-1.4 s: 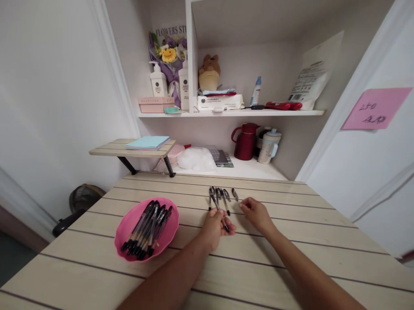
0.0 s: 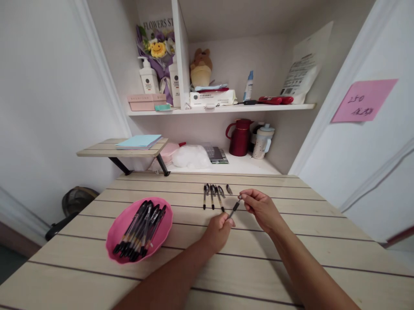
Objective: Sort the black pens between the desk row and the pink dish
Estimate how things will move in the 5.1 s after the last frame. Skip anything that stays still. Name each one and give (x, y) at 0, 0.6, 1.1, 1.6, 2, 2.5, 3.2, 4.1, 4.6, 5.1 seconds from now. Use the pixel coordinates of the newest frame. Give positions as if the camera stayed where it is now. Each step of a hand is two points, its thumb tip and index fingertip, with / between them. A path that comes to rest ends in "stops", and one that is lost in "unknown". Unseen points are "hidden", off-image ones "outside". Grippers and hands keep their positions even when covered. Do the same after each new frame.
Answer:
clear and black pen cap: (229, 189) (229, 189) (229, 189) (229, 189) (229, 189) (229, 189) (229, 189) (229, 186) (252, 185) (240, 195)
right hand: (242, 196)/(241, 195) (238, 201)/(235, 200) (239, 201)/(235, 199) (239, 203)/(240, 204) (238, 202)/(240, 204) (240, 202)/(238, 202) (240, 202)/(238, 201) (228, 189)/(231, 188) (251, 188)/(252, 188) (240, 198)/(239, 195)

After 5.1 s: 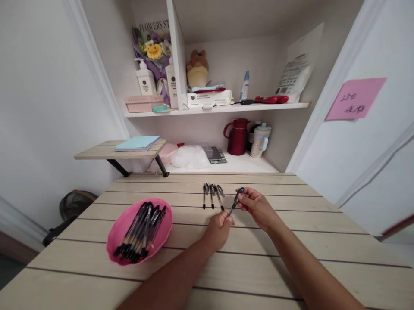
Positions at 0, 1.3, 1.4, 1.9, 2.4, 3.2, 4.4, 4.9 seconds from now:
black gel pen: (233, 208) (224, 196) (206, 188) (141, 222) (141, 217) hidden hidden hidden
black gel pen: (219, 199) (219, 199) (219, 199) (219, 199) (219, 199) (219, 199) (213, 205) (225, 211)
clear and black pen cap: (239, 194) (232, 189) (214, 181) hidden hidden hidden hidden hidden
left hand: (231, 220)/(234, 227) (216, 204)/(219, 206) (199, 198)/(202, 198) (140, 231)/(139, 236) (147, 232)/(148, 231) (185, 224)/(185, 226) (215, 212)/(216, 216) (220, 219)/(224, 223)
right hand: (239, 197)/(238, 193) (246, 199)/(241, 203) (244, 200)/(241, 204) (242, 203)/(240, 206) (242, 203)/(240, 206) (232, 205)/(235, 209) (225, 196)/(226, 189) (237, 197)/(237, 195)

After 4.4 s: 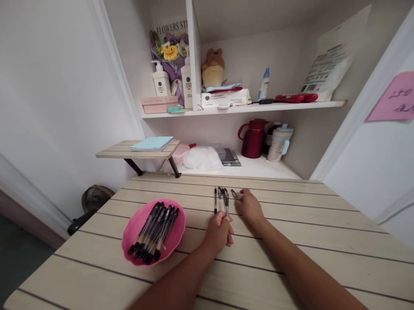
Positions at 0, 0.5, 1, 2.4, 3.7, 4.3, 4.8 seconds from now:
black gel pen: (226, 209) (240, 217) (240, 217) (240, 218) (241, 219) (241, 219) (233, 208)
small silver pen tip: hidden (254, 203) (251, 208) (251, 209) (252, 210) (251, 212) (239, 198)
left hand: (230, 219)/(231, 222) (236, 226)/(240, 231) (237, 226)/(241, 232) (238, 228)/(242, 233) (238, 228)/(242, 233) (238, 228)/(243, 233) (230, 221)/(234, 224)
right hand: (240, 201)/(241, 194) (256, 204)/(254, 202) (252, 207)/(250, 207) (251, 209)/(252, 213) (251, 212)/(250, 211) (250, 212)/(255, 216) (235, 194)/(236, 191)

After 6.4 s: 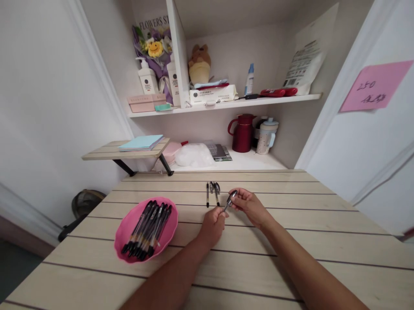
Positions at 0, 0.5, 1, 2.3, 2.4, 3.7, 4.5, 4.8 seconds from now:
black gel pen: (216, 196) (216, 196) (216, 196) (216, 196) (215, 197) (205, 208) (223, 211) (223, 211)
clear and black pen cap: (232, 196) (231, 198) (241, 199) hidden hidden hidden hidden hidden
left hand: (224, 215)/(228, 219) (225, 215)/(228, 219) (226, 212)/(228, 211) (208, 220)/(210, 220) (217, 221)/(217, 219) (210, 210)/(212, 212) (221, 221)/(227, 220) (222, 221)/(228, 220)
right hand: (230, 199)/(230, 194) (232, 198)/(230, 194) (240, 204)/(241, 208) (219, 204)/(224, 209) (215, 203)/(220, 206) (218, 194)/(221, 186) (235, 193)/(233, 191) (231, 197)/(230, 197)

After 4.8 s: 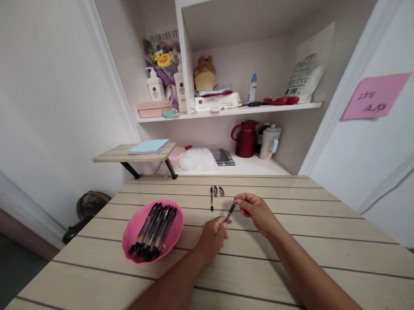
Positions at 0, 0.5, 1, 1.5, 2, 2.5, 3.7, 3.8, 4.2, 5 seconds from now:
black gel pen: (229, 214) (229, 215) (229, 214) (229, 215) (230, 215) (229, 216) (229, 215) (225, 212) (221, 208) (227, 210)
clear and black pen cap: (221, 191) (221, 191) (221, 191) (221, 191) (221, 191) (221, 191) (221, 191) (221, 191) (221, 189) (237, 188)
small silver pen tip: (235, 201) (235, 203) (235, 202) (235, 205) (236, 204) (236, 205) (236, 204) (230, 198) (224, 197) (231, 199)
right hand: (236, 200)/(235, 200) (235, 201)/(234, 204) (236, 203)/(234, 202) (235, 205)/(237, 205) (235, 205)/(235, 205) (235, 205)/(237, 205) (236, 203)/(236, 204) (236, 196)/(234, 199) (221, 191)/(222, 188) (239, 188)/(236, 186)

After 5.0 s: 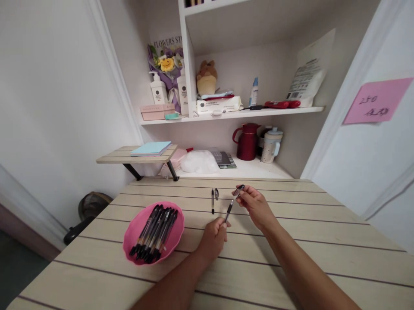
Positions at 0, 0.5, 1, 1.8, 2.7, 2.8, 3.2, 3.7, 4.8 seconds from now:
black gel pen: (228, 213) (229, 215) (227, 216) (212, 208) hidden hidden hidden hidden hidden
black gel pen: (213, 201) (213, 201) (213, 201) (213, 201) (213, 201) (213, 200) (206, 206) (203, 218) (222, 216)
clear and black pen cap: (238, 191) (234, 202) (230, 205) (220, 200) hidden hidden hidden hidden hidden
left hand: (225, 226)/(230, 228) (227, 226)/(232, 228) (227, 227)/(232, 229) (201, 220)/(206, 218) (202, 223)/(204, 223) (211, 219)/(213, 216) (205, 212)/(208, 213) (205, 213)/(208, 217) (221, 225)/(225, 230)
right hand: (240, 191)/(238, 189) (231, 202)/(231, 203) (227, 206)/(228, 210) (237, 217)/(237, 223) (219, 212)/(222, 219) (213, 211)/(216, 214) (211, 215)/(213, 222) (217, 200)/(220, 194) (230, 200)/(229, 198)

